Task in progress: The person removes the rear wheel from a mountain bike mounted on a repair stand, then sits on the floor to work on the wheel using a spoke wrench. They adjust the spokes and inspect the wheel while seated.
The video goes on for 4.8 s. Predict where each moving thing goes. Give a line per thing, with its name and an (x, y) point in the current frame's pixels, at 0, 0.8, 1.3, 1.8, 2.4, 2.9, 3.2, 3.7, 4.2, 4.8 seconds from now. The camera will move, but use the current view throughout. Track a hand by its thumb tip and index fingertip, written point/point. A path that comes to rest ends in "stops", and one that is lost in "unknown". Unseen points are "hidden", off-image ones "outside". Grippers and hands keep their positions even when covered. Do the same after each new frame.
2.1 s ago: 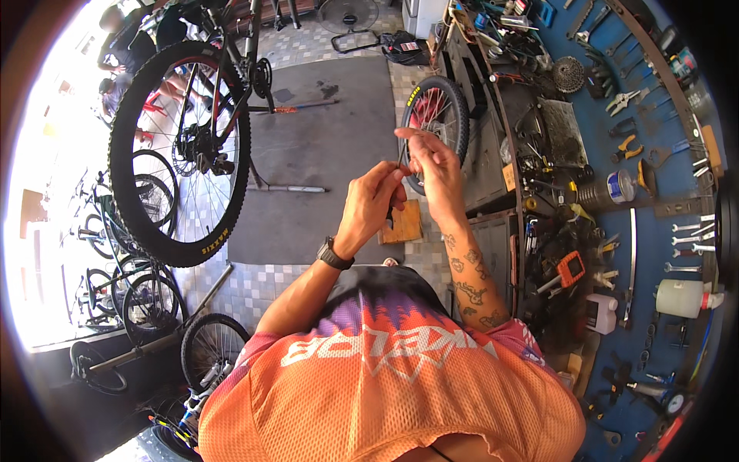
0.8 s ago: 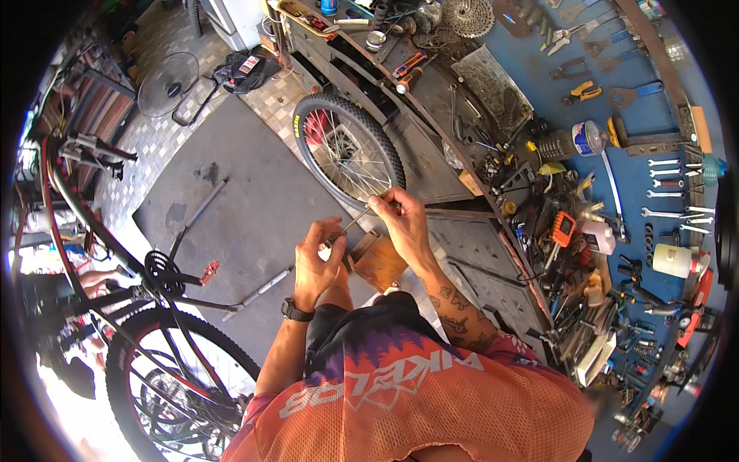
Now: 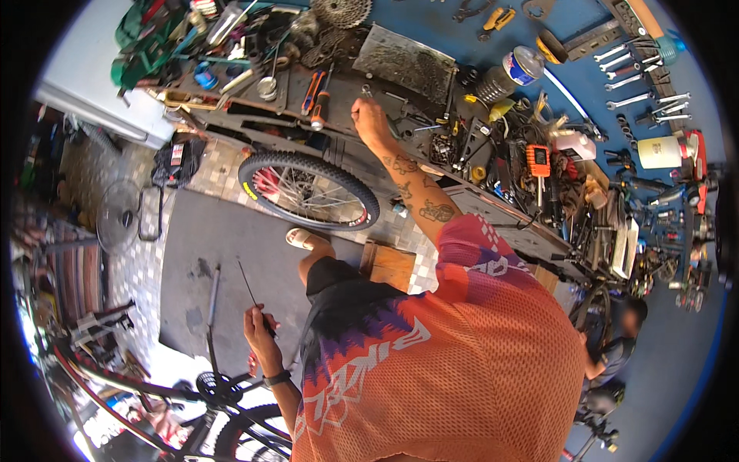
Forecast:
thin quick-release skewer with black lever: (251, 293) (212, 262) (211, 262) (172, 242) (127, 189) (130, 202) (124, 207) (125, 209) (133, 209) (131, 195)
left hand: (255, 309)/(264, 306) (214, 277)/(225, 276) (213, 278)/(224, 277) (173, 254)/(183, 247) (131, 221)/(140, 212) (138, 222)/(136, 228) (137, 229)/(133, 239) (139, 233)/(135, 242) (147, 237)/(144, 243) (137, 226)/(140, 231)
right hand: (355, 113)/(356, 111) (219, 81)/(210, 66) (229, 81)/(224, 72) (191, 84)/(179, 68) (154, 191)/(126, 198) (124, 190)/(129, 194) (113, 190)/(120, 193) (131, 215)/(135, 221) (121, 188)/(124, 193) (127, 206)/(134, 211)

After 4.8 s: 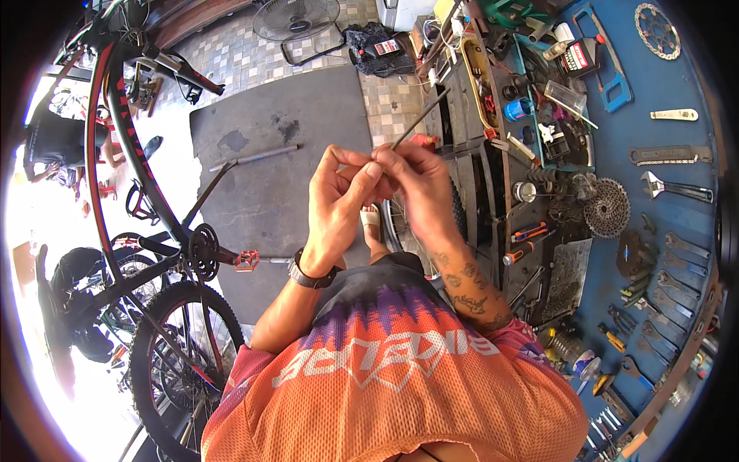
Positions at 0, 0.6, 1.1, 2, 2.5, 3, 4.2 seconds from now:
thin quick-release skewer with black lever: (406, 134) (392, 134) (282, 182) (241, 329) (238, 301) (237, 271) (280, 276)
left hand: (375, 167)/(366, 165) (350, 162)/(366, 171) (273, 219)/(269, 216) (235, 337)/(242, 337) (216, 330)/(222, 322) (233, 292)/(244, 286) (279, 298)/(287, 295)
right hand: (392, 135)/(383, 140) (379, 162)/(378, 160) (297, 215)/(280, 216) (96, 310)/(101, 307) (144, 341)/(142, 319) (476, 290)/(482, 289) (532, 250)/(539, 251)

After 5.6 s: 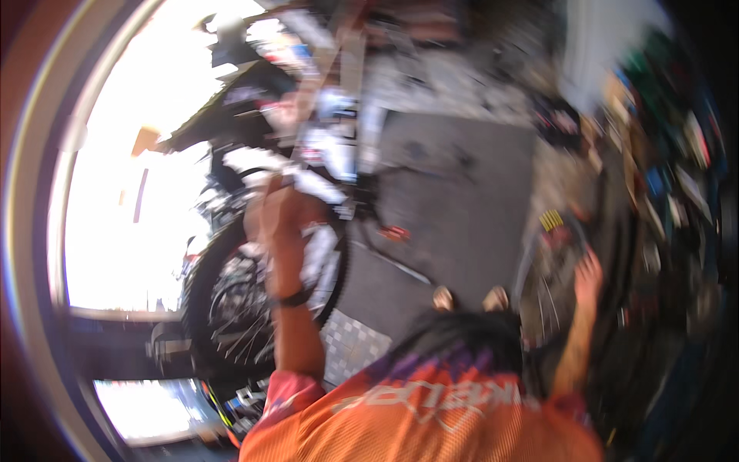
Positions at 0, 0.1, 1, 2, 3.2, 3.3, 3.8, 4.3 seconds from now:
thin quick-release skewer with black lever: (314, 200) (301, 195) (393, 246) (472, 164) (462, 153) (467, 155) (481, 179) (484, 179)
loose bicycle wheel with knobby Maxxis tire: (554, 289) (550, 283) (539, 277) (507, 218) (519, 170) (521, 170) (527, 172) (530, 174)
left hand: (296, 192)/(299, 192) (305, 220)/(310, 222) (375, 267)/(382, 270) (451, 175)/(454, 178) (455, 158)/(457, 160) (459, 162)/(461, 163) (470, 182)/(472, 183) (474, 180)/(475, 182)
right hand: (587, 259)/(585, 243) (590, 262)/(585, 256) (548, 286)/(564, 291) (523, 215)/(528, 203) (519, 111)/(506, 107) (521, 110)/(506, 105) (525, 122)/(506, 114) (530, 125)/(511, 115)

